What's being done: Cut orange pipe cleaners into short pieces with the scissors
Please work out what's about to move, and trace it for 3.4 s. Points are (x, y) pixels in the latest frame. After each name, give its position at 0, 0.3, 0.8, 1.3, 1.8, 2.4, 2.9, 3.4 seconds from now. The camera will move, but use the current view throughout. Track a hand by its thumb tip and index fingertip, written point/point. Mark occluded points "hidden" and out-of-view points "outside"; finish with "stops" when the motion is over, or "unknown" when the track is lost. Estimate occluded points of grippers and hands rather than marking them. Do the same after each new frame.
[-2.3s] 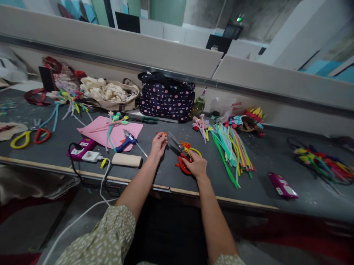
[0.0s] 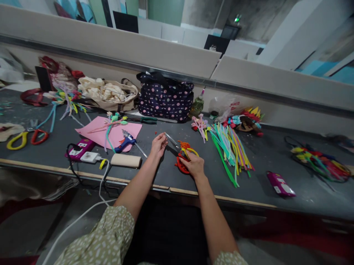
scissors with red and yellow handles: (180, 151) (180, 151) (180, 151) (181, 150) (184, 149) (198, 146) stops
short orange pipe cleaner piece: (165, 135) (164, 135) (164, 135) (164, 134) (164, 134) (181, 148) hidden hidden
left hand: (166, 136)/(164, 134) (165, 135)/(164, 134) (165, 135)/(163, 134) (165, 135)/(163, 134) (162, 134)/(160, 133) (180, 150)/(181, 149) (167, 140)/(167, 134) (183, 152)/(180, 151)
right hand: (181, 158)/(184, 150) (180, 158)/(183, 150) (180, 157)/(184, 150) (181, 156)/(184, 149) (183, 154)/(189, 147) (194, 151)/(201, 148) stops

